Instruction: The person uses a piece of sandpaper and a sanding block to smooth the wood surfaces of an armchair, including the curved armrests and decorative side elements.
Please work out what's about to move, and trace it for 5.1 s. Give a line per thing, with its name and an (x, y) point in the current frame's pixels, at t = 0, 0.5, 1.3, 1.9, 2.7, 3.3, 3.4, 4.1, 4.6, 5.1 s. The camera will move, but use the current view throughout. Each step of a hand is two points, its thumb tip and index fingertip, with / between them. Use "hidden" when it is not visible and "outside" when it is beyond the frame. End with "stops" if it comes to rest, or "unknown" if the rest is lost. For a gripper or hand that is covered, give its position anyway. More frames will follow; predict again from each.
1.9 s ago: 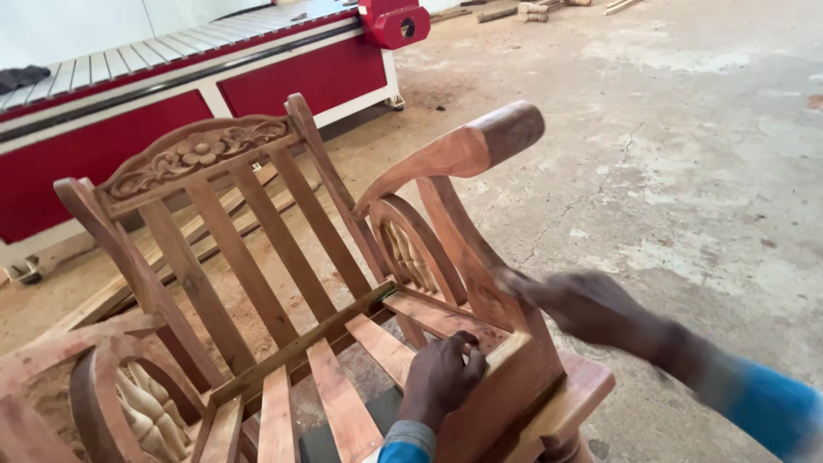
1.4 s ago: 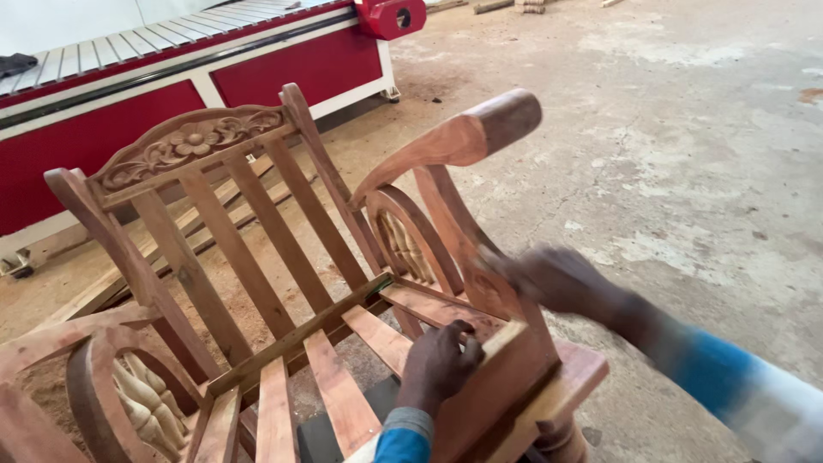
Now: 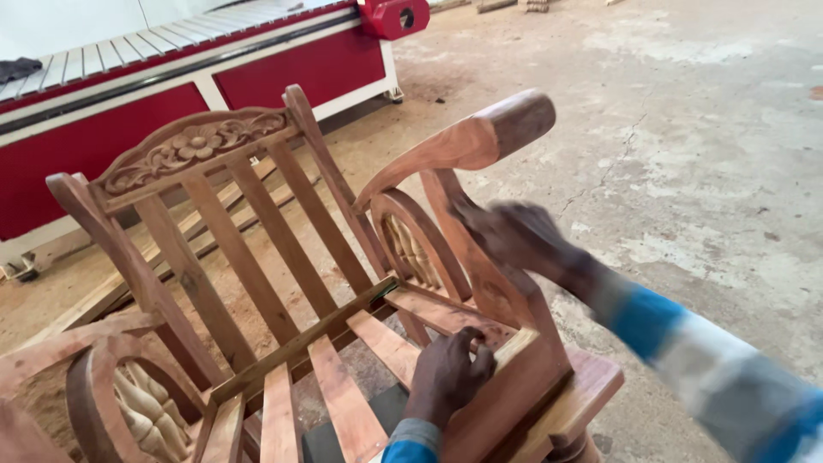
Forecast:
folded brown sandpaper: (460, 210) (499, 250) (466, 216) (488, 229) (502, 302) (494, 299) (490, 300) (506, 325) (510, 324) (514, 335)
left hand: (486, 348)/(480, 337) (490, 348)/(482, 337) (487, 347)/(479, 336) (482, 325)/(472, 310) (470, 307)/(481, 321) (476, 312)/(469, 290) (474, 308)/(473, 293) (470, 308)/(479, 298) (477, 325)/(466, 294) (488, 327)/(484, 306)
right hand: (481, 227)/(458, 200) (521, 269)/(489, 238) (497, 237)/(467, 215) (503, 225)/(499, 250) (525, 289)/(516, 289) (524, 304)/(513, 285) (526, 300)/(513, 289) (513, 310)/(504, 328) (527, 295)/(515, 307) (518, 319)/(508, 302)

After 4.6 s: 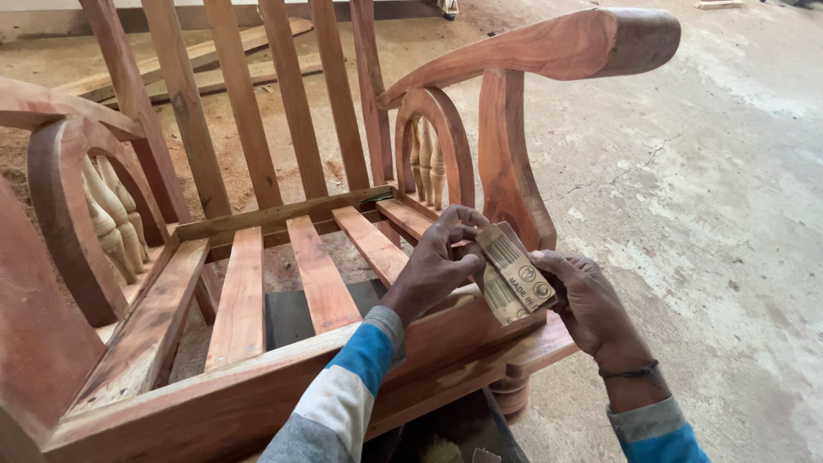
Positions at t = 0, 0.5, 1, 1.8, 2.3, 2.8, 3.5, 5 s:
folded brown sandpaper: (512, 273) (511, 283) (507, 295) (514, 277) (520, 266) (525, 267) (518, 261) (506, 269)
left hand: (480, 260)/(483, 228) (490, 266)/(497, 245) (483, 271)/(476, 263) (486, 253)/(488, 227) (490, 257)/(491, 229) (497, 271)/(501, 249) (494, 255)/(501, 246) (498, 271)/(493, 272)
right hand: (540, 253)/(522, 261) (522, 270)/(517, 253) (526, 268)/(516, 256) (533, 267)/(527, 249) (537, 273)/(531, 248) (530, 284)/(529, 257) (556, 247)/(535, 244) (517, 268)/(513, 270)

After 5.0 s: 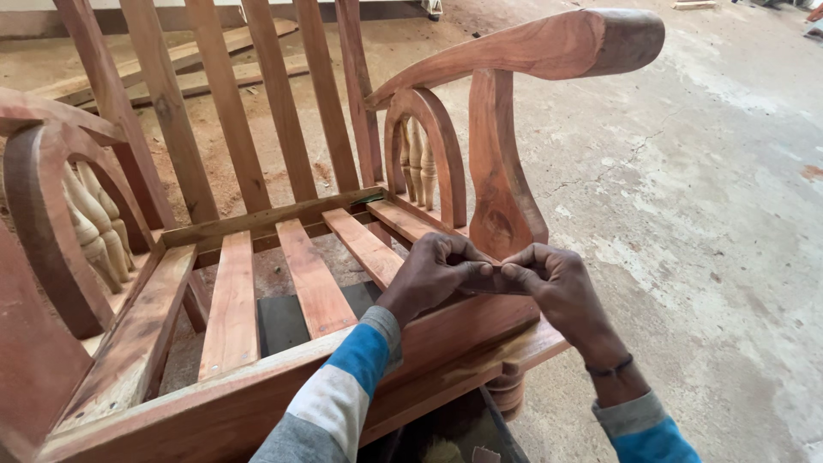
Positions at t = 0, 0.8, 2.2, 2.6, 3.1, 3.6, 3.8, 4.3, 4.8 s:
folded brown sandpaper: (496, 268) (524, 197) (508, 181) (498, 139) (500, 130) (497, 125) (522, 223) stops
left hand: (489, 270)/(484, 270) (474, 245)/(466, 229) (481, 316)/(474, 269) (476, 324)/(473, 272) (476, 326)/(474, 273) (476, 326)/(477, 274) stops
right hand: (508, 266)/(503, 268) (538, 228)/(519, 203) (520, 215)/(507, 186) (513, 186)/(501, 148) (508, 175)/(501, 140) (509, 173)/(497, 136) (550, 257)/(521, 214) (538, 246)/(517, 198) (559, 260)/(518, 213)

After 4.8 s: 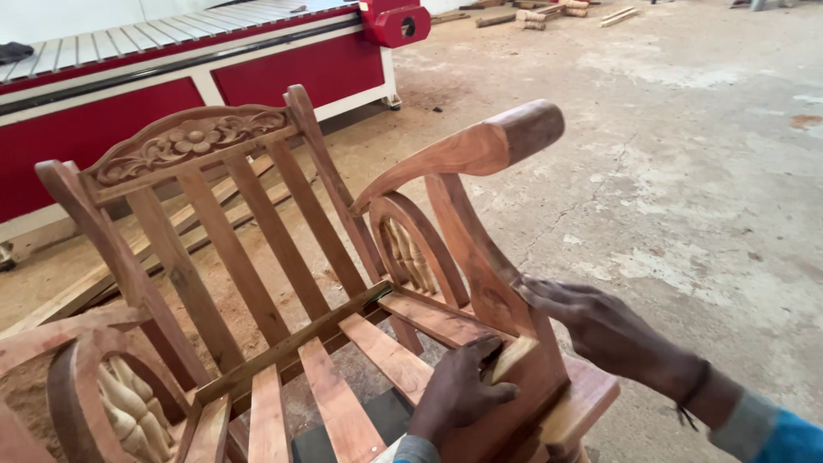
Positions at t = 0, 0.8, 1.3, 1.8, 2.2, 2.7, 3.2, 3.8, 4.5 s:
folded brown sandpaper: (518, 283) (450, 191) (451, 190) (461, 209) (512, 271) (507, 268) (483, 240) (480, 239) (493, 251)
left hand: (512, 393)/(500, 344) (518, 390)/(503, 337) (517, 393)/(503, 338) (512, 391)/(499, 346) (517, 390)/(506, 341) (514, 384)/(502, 334) (515, 370)/(501, 322) (514, 371)/(497, 320) (523, 385)/(507, 335)
right hand: (563, 304)/(508, 276) (483, 232)/(459, 204) (484, 227)/(458, 198) (486, 245)/(465, 212) (542, 289)/(507, 271) (538, 304)/(501, 272) (513, 264)/(490, 243) (508, 265)/(485, 245) (528, 279)/(498, 251)

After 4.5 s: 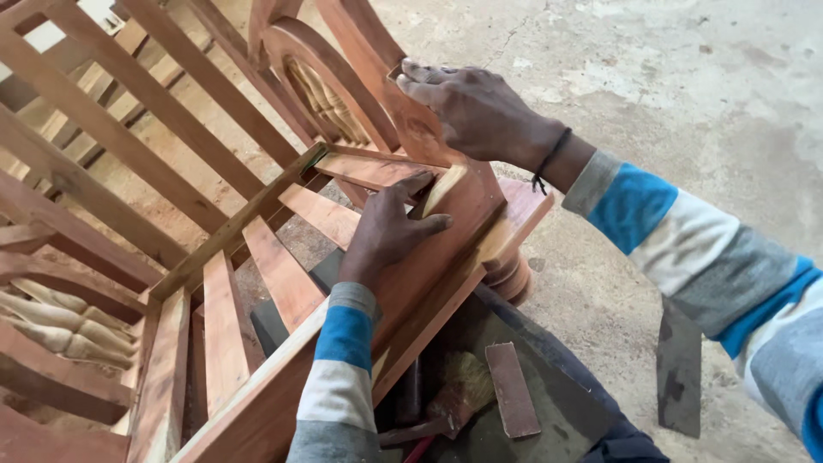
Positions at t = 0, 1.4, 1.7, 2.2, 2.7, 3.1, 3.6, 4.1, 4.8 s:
folded brown sandpaper: (397, 72) (399, 74) (426, 100) (372, 46) (364, 30) (350, 24) (344, 1) outside (396, 76)
left hand: (449, 223)/(431, 175) (449, 226)/(428, 177) (445, 226)/(430, 178) (442, 229)/(431, 181) (443, 236)/(430, 191) (442, 235)/(434, 196) (441, 235)/(428, 190) (441, 234)/(428, 194) (447, 233)/(427, 184)
right hand: (443, 103)/(405, 72) (447, 109)/(402, 75) (468, 133)/(433, 106) (411, 102)/(370, 49) (402, 76)/(368, 36) (391, 69)/(357, 33) (396, 53)/(350, 2) (380, 50)/(346, 6) (431, 108)/(384, 67)

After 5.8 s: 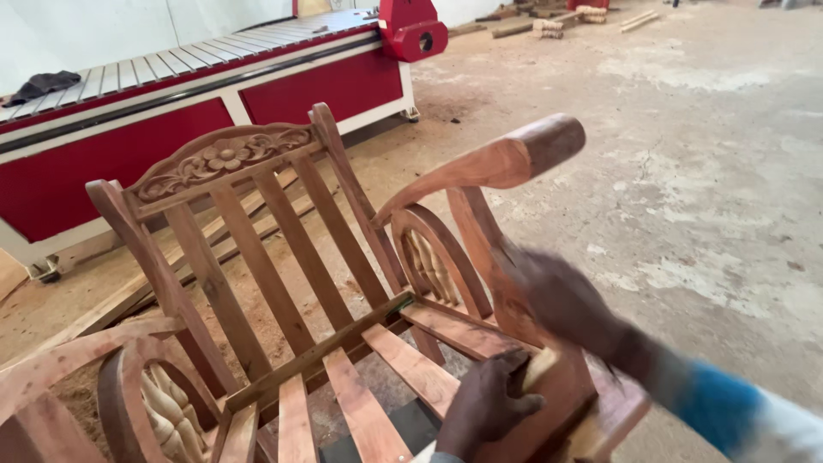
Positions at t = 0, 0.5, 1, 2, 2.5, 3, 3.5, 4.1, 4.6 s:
folded brown sandpaper: (504, 255) (505, 263) (506, 247) (472, 196) (470, 194) (482, 210) (508, 251) (495, 236) (514, 263)
left hand: (542, 405)/(528, 356) (543, 395)/(528, 349) (544, 398)/(528, 355) (546, 404)/(530, 369) (546, 398)/(534, 360) (551, 401)/(535, 367) (547, 399)/(536, 357) (546, 404)/(530, 376) (548, 404)/(537, 364)
right hand: (515, 286)/(492, 263) (528, 299)/(506, 262) (527, 280)/(499, 238) (499, 241)/(472, 204) (501, 248)/(475, 206) (512, 252)/(486, 216) (524, 290)/(501, 251) (512, 275)/(490, 234) (522, 305)/(506, 264)

